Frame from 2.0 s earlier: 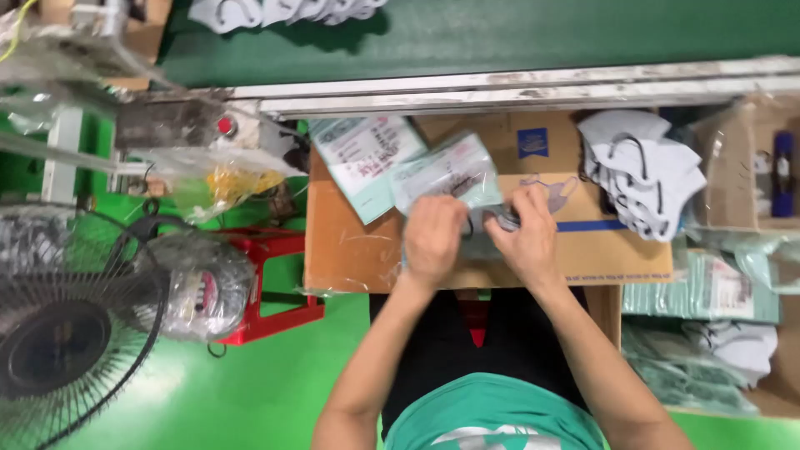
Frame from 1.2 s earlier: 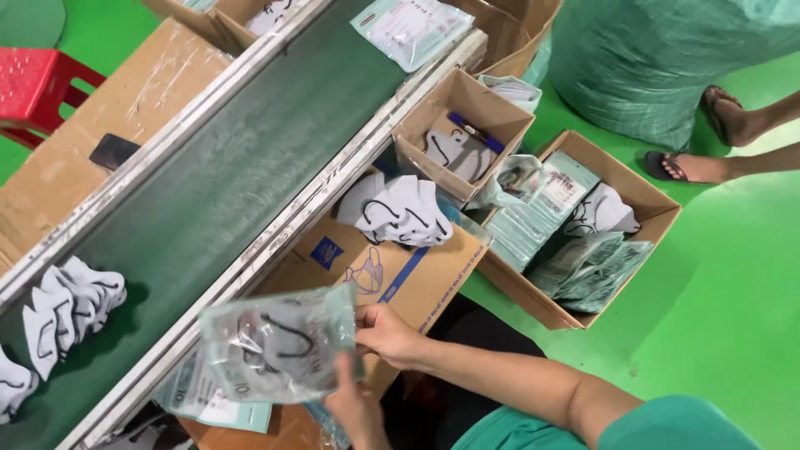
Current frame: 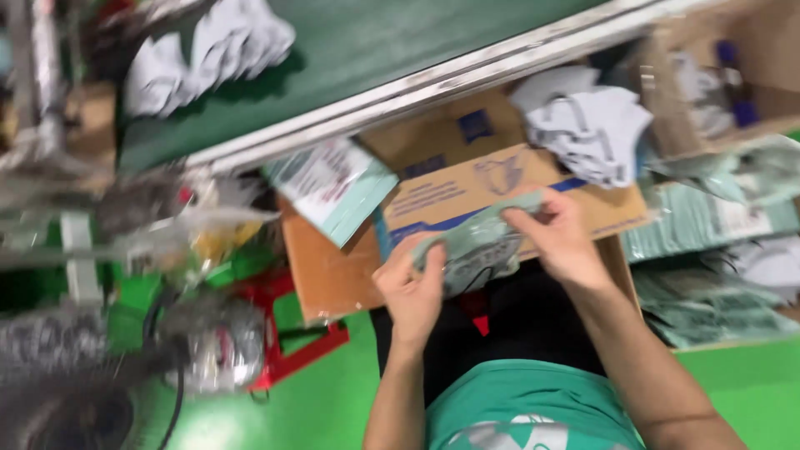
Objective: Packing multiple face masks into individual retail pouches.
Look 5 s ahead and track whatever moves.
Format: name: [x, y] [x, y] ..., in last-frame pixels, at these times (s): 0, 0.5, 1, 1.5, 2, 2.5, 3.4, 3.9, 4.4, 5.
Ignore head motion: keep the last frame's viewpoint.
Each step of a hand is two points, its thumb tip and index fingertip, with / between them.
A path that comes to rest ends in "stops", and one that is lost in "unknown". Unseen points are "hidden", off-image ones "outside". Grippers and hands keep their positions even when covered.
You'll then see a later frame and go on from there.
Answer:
mint green retail pouch: [478, 247] [561, 134] outside stops
mint green retail pouch: [330, 185] [330, 185] [370, 193] [359, 201] [359, 201] [364, 196] [412, 172] [411, 192] [387, 203] [456, 238]
stack of grey face masks: [240, 40] [219, 42] [199, 44] [412, 156] [492, 201] [485, 197] [433, 217] [423, 200] [449, 226] [489, 256]
left hand: [438, 243]/[436, 237] [380, 205]/[355, 183] [358, 209]/[326, 193] [402, 196]/[379, 174] [498, 225]/[463, 173] [385, 256]/[383, 238] [378, 238]/[337, 216] [456, 243]/[453, 235] unknown
right hand: [507, 219]/[504, 207] [582, 143]/[587, 147] [263, 63]/[196, 64] [442, 188]/[404, 125] [499, 232]/[510, 154] [500, 186]/[496, 181] [454, 202]/[456, 183] [457, 221]/[460, 208] [457, 231]/[457, 203] [511, 195]/[510, 188]

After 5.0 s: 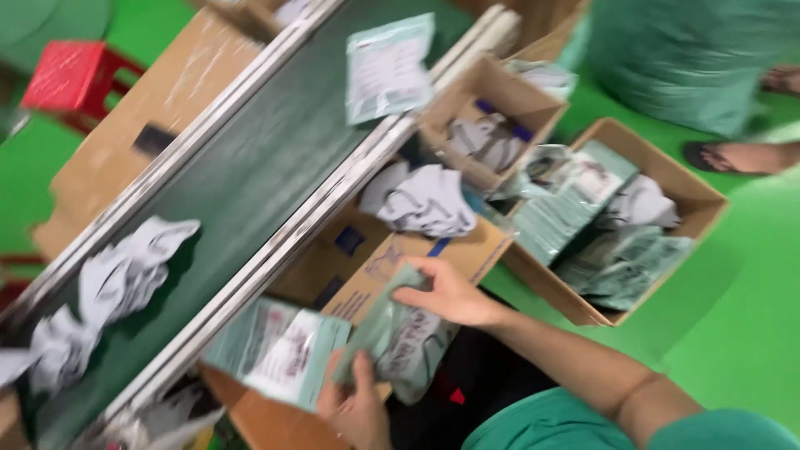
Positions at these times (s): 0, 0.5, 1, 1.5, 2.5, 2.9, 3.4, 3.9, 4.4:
mint green retail pouch: [398, 337] [386, 133] [334, 114] stops
mint green retail pouch: [278, 352] [278, 352] [278, 352] [278, 352] [278, 352] [278, 352] [278, 352] [278, 352] [265, 374]
stack of grey face masks: [131, 269] [131, 269] [131, 269] [128, 277] [381, 336] [362, 349] [385, 326] [389, 335] [367, 315]
left hand: [357, 362]/[357, 352] [331, 352]/[291, 339] [284, 412]/[259, 403] [241, 392]/[199, 383] [396, 355]/[337, 324] [372, 354]/[346, 341] [391, 347]/[346, 320] [406, 346]/[345, 327] [326, 387]/[316, 378]
right hand: [400, 292]/[396, 287] [365, 193]/[368, 186] [188, 191]/[174, 186] [144, 282]/[139, 277] [404, 355]/[367, 298] [484, 202]/[481, 175] [424, 352]/[384, 273] [396, 360]/[371, 290] [377, 302]/[375, 295]

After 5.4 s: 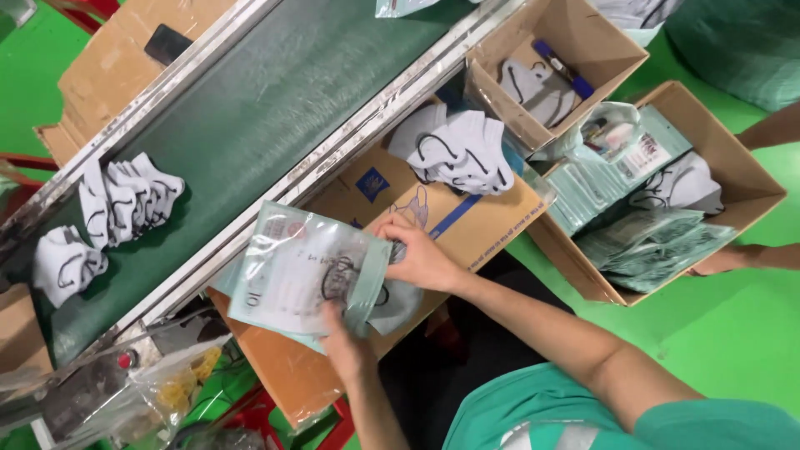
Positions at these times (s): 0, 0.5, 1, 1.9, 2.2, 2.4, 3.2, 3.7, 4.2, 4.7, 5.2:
mint green retail pouch: [312, 273] [308, 281] [354, 297] [401, 292] [416, 291] [420, 279] [371, 43] [371, 43] hidden hidden hidden
stack of grey face masks: [372, 290] [327, 279] [373, 291] [419, 301] [419, 307] hidden hidden hidden hidden hidden hidden
stack of grey face masks: [131, 198] [131, 198] [131, 198] [131, 198] [131, 198] [131, 198] [248, 222] [392, 268] [415, 264] [420, 256] [390, 248]
left hand: [332, 307]/[320, 301] [362, 297]/[353, 287] unknown
right hand: [373, 265]/[381, 246] [379, 277]/[369, 265] [409, 283]/[397, 264] [426, 250]/[422, 242] [424, 269]/[427, 265] [413, 274]/[413, 266] [298, 216]/[249, 216] [411, 296]/[393, 213] [417, 278]/[391, 204] [417, 277]/[405, 200] [404, 241]/[402, 234]

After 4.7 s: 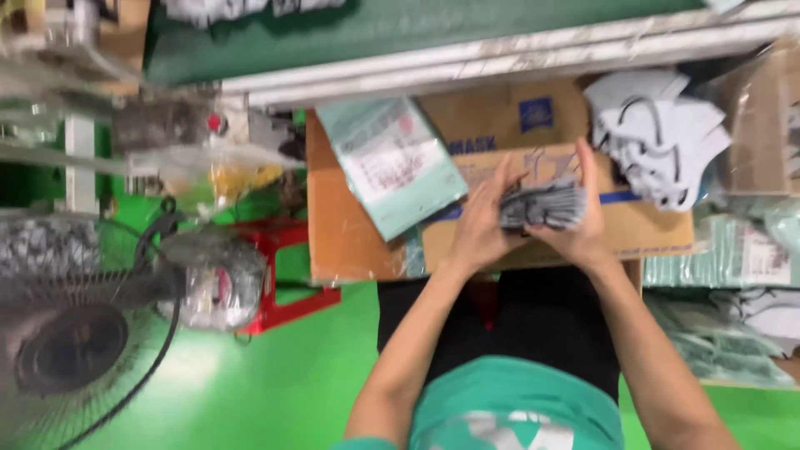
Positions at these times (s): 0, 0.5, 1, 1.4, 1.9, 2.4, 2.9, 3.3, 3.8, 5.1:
mint green retail pouch: [390, 162] [383, 151] [414, 167] [456, 128] [445, 151] [494, 232] [508, 252] [517, 246] outside hidden
stack of grey face masks: [544, 206] [496, 180] [426, 211] [444, 187] [464, 157] [483, 202] [507, 260] [519, 259] hidden hidden
stack of grey face masks: outside outside outside outside outside outside outside outside outside [522, 195]
left hand: [526, 227]/[497, 153] [407, 204]/[408, 195] [409, 192]/[410, 180] [423, 202]/[403, 187] [468, 205]/[454, 189] [490, 222]/[485, 195] [457, 225]/[450, 226] [485, 232]/[482, 226] [440, 197]/[423, 161] [474, 222]/[456, 187]
right hand: [523, 224]/[573, 144] [516, 182]/[517, 175] [455, 200]/[459, 188] [501, 191]/[520, 167] [500, 203]/[496, 187] [521, 237]/[523, 211] [567, 198]/[568, 196] [555, 214]/[552, 209] [612, 28]/outside [542, 197]/[540, 175]

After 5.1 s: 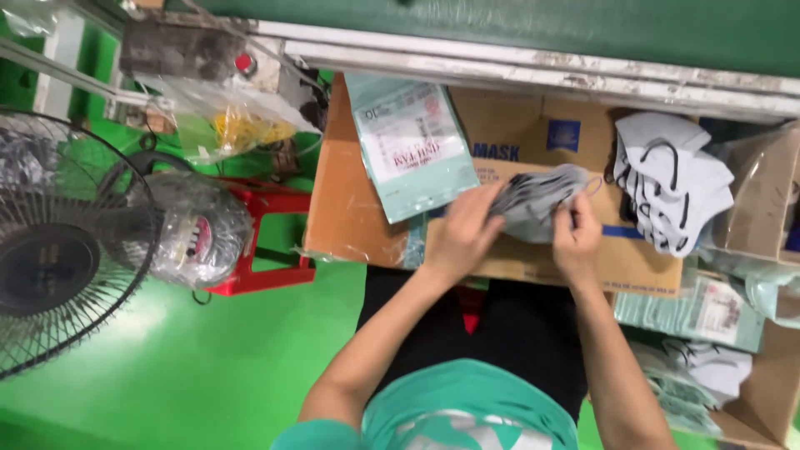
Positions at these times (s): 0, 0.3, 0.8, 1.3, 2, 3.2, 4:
mint green retail pouch: [410, 145] [407, 132] [472, 139] [442, 140] [485, 181] [550, 240] outside
stack of grey face masks: [540, 204] [482, 190] [498, 210] [444, 180] [458, 176] [504, 245] hidden
left hand: [498, 218]/[492, 179] [429, 186]/[432, 176] [474, 190]/[474, 184] [446, 207]/[442, 187] [428, 236]/[437, 221] unknown
right hand: [561, 210]/[564, 188] [508, 181]/[508, 172] [502, 201]/[514, 190] [516, 199]/[534, 174] [578, 221]/[590, 191] [585, 221]/[587, 213] outside

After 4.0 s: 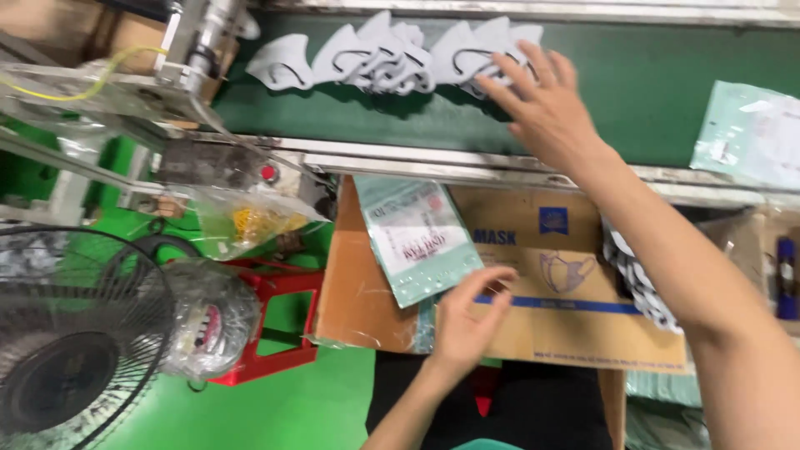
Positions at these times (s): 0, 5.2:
mint green retail pouch: [416, 238] [553, 330]
right hand: [520, 120]/[494, 77] [541, 325]/[540, 316]

